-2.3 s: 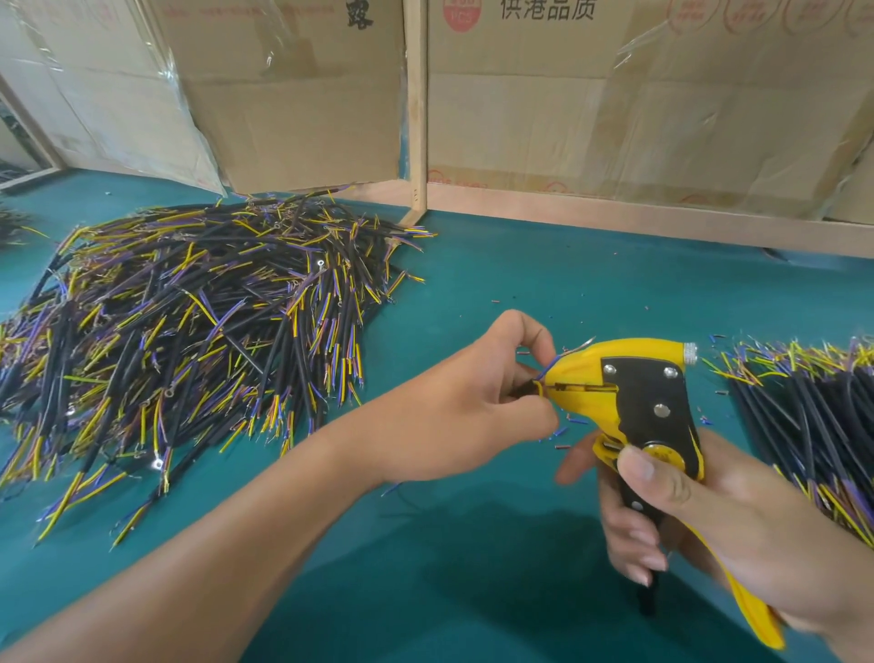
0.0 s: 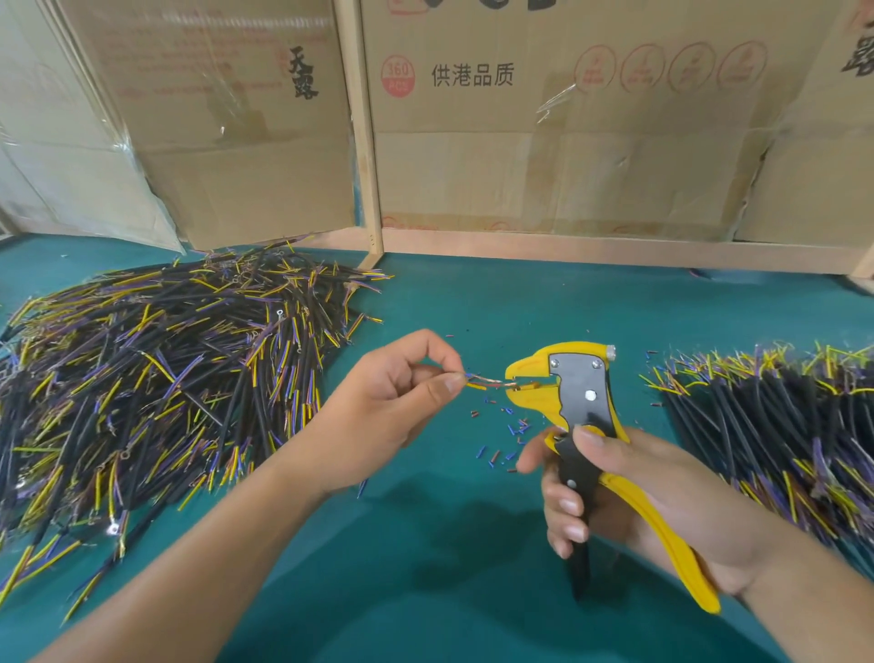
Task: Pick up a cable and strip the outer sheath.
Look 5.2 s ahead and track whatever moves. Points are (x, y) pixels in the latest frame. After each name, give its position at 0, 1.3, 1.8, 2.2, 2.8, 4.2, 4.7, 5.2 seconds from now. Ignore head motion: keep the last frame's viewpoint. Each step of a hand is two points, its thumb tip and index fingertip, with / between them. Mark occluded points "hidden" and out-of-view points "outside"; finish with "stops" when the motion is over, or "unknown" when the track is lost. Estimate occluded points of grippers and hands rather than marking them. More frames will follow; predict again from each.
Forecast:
yellow and black wire stripper: (590, 435) (593, 427) (568, 432) (562, 432) (560, 430) (551, 427) stops
black cable with yellow and purple wires: hidden hidden hidden hidden (335, 335) (474, 350) (426, 381) (427, 405)
left hand: (459, 374)/(456, 384) (697, 287)/(687, 310) (309, 365)/(304, 362) (293, 374)/(287, 367) (330, 318)/(336, 340) (450, 388)/(440, 390) (448, 379)/(451, 390) (448, 362)/(464, 334)
right hand: (588, 409)/(532, 443) (558, 413)/(542, 437) (553, 443)/(517, 428) (551, 441)/(512, 431) (546, 430)/(511, 431) (542, 420)/(507, 435) stops

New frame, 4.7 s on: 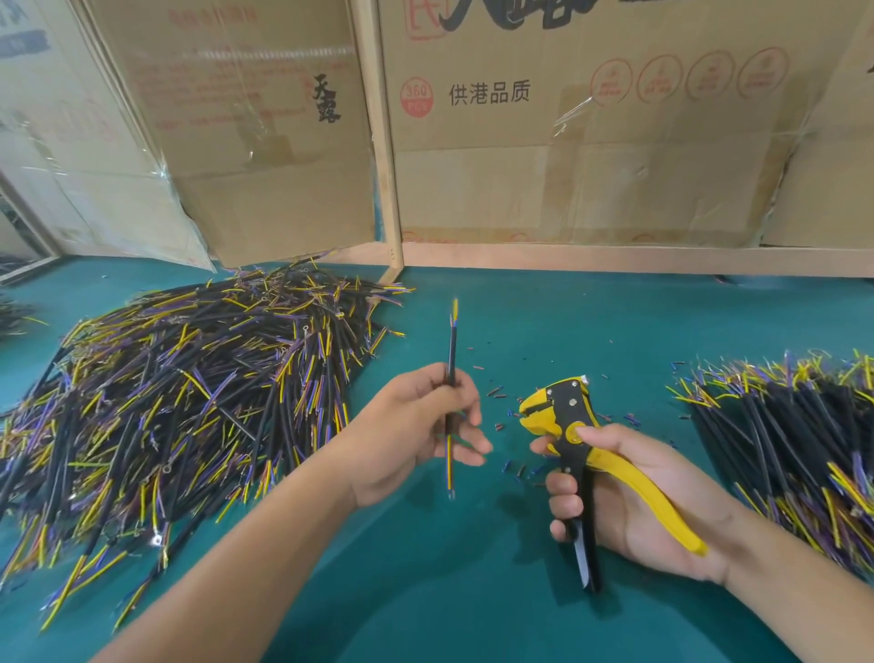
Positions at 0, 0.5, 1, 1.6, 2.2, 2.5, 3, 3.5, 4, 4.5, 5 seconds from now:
yellow and black wire stripper: (576, 442) (576, 442) (576, 445) (574, 441) (575, 444) (575, 444) (575, 444) (578, 441) (564, 477) (566, 482) (568, 484)
black cable with yellow and purple wires: (451, 396) (453, 420) (467, 379) (440, 401) (446, 409) (446, 412) (469, 401) (469, 405) (482, 404) (488, 407) (500, 421)
left hand: (472, 394)/(476, 405) (473, 377)/(488, 349) (468, 379)/(489, 351) (475, 387)/(462, 407) (471, 403)/(452, 423) (479, 399)/(449, 421) (474, 403)/(444, 420) (471, 411)/(443, 424) (481, 406)/(465, 428) (477, 398)/(470, 429) (508, 378)/(488, 435)
right hand: (569, 437)/(530, 450) (569, 436)/(531, 448) (569, 436)/(530, 447) (566, 434)/(529, 449) (568, 435)/(531, 449) (567, 434)/(530, 449) (568, 435)/(532, 448) (563, 447)/(524, 444) (534, 526)/(498, 509) (530, 518)/(499, 512) (541, 500)/(503, 517)

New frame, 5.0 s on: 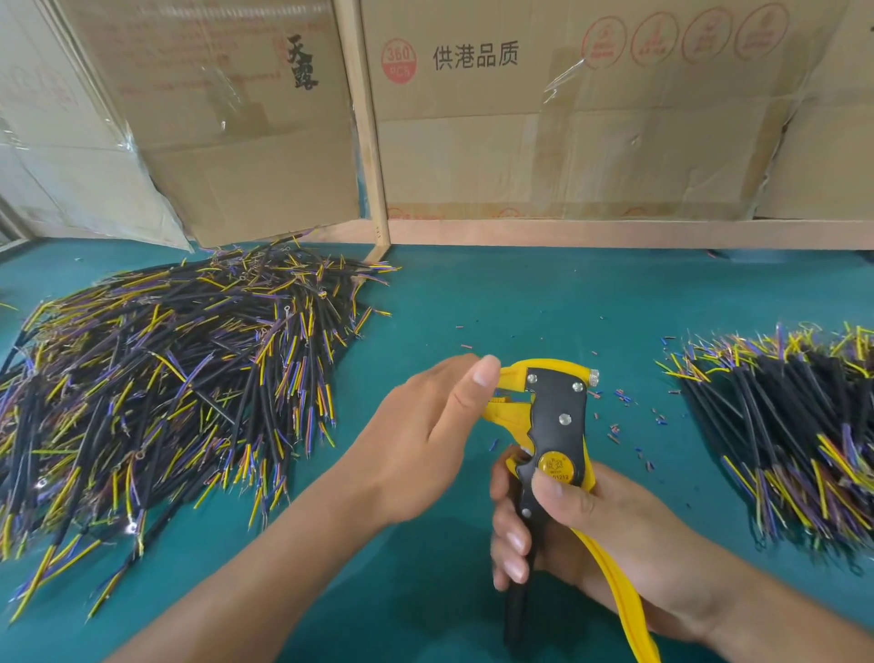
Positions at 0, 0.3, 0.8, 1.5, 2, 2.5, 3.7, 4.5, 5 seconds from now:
yellow and black wire stripper: (554, 461) (562, 459) (577, 440) (571, 432) (560, 444) (560, 455) (574, 408) (565, 410) (569, 446)
black cable with yellow and purple wires: (483, 398) (478, 396) (475, 397) (435, 385) (449, 400) (457, 407) (438, 390) (444, 391) (612, 402)
left hand: (491, 352)/(472, 412) (476, 348)/(461, 412) (476, 349)/(462, 417) (466, 385)/(428, 407) (478, 408)/(440, 410) (481, 421)/(456, 417) (456, 404)/(447, 390) (468, 401)/(457, 409) (636, 286)/(635, 383)
right hand: (526, 478)/(488, 496) (534, 474)/(494, 495) (550, 458)/(493, 470) (539, 452)/(481, 434) (533, 475)/(471, 439) (539, 472)/(486, 507) (553, 399)/(523, 446) (547, 406)/(491, 427) (544, 405)/(537, 439)

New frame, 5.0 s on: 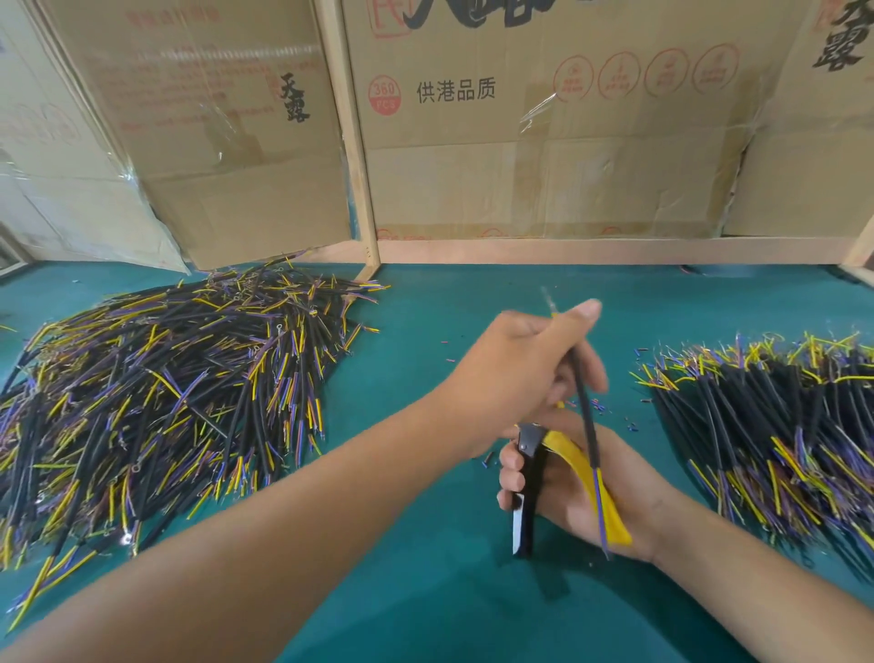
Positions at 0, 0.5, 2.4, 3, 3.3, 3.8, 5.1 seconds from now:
yellow and black wire stripper: (539, 451) (540, 430) hidden hidden hidden hidden hidden
black cable with yellow and purple wires: (584, 410) (677, 420) stops
left hand: (593, 302)/(595, 390) (560, 320)/(544, 345) unknown
right hand: (517, 413)/(509, 445) (514, 417)/(477, 447) unknown

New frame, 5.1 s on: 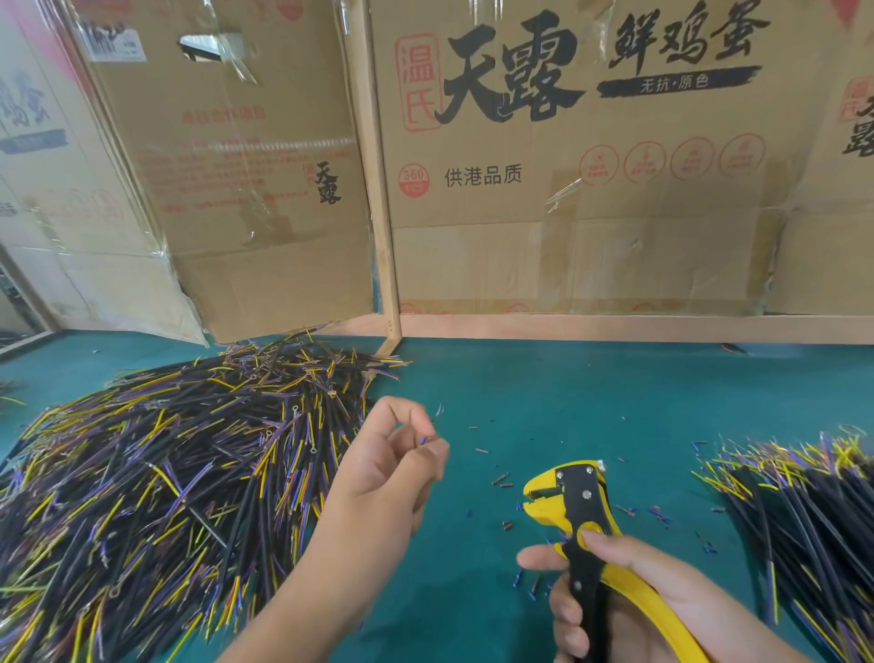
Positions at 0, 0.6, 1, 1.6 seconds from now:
yellow and black wire stripper: hidden (597, 545) (580, 532) (590, 563)
black cable with yellow and purple wires: hidden (425, 474) (442, 486) (473, 507)

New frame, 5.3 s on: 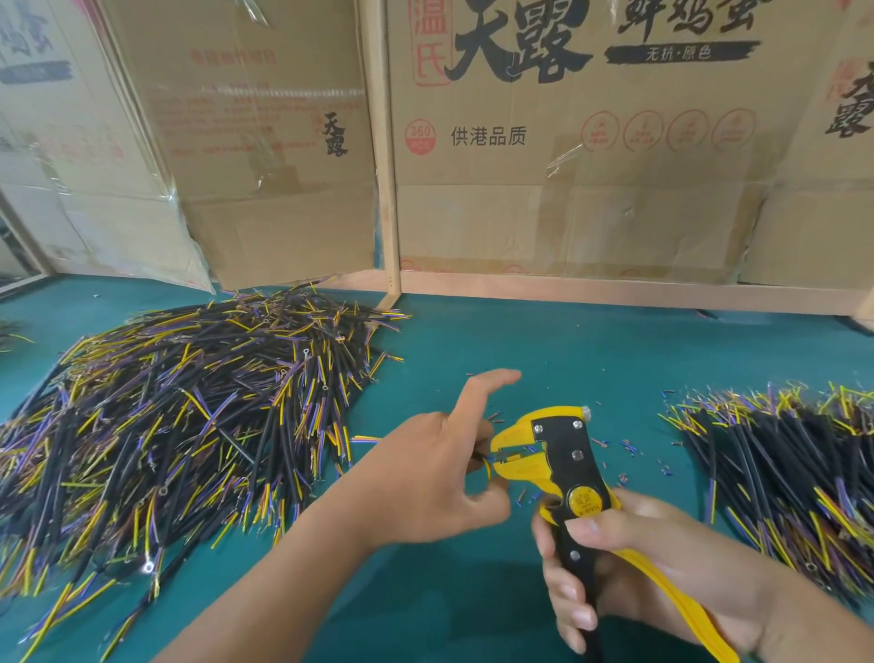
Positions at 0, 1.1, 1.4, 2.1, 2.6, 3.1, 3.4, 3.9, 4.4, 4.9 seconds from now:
yellow and black wire stripper: hidden (592, 478) (604, 459) (592, 464) (591, 484) (585, 492) (588, 472) (584, 470) stops
black cable with yellow and purple wires: hidden (471, 458) (461, 450) (469, 444) (539, 459) hidden hidden hidden hidden hidden
black cable with yellow and purple wires: hidden hidden hidden hidden hidden hidden hidden hidden (488, 407) (495, 423)

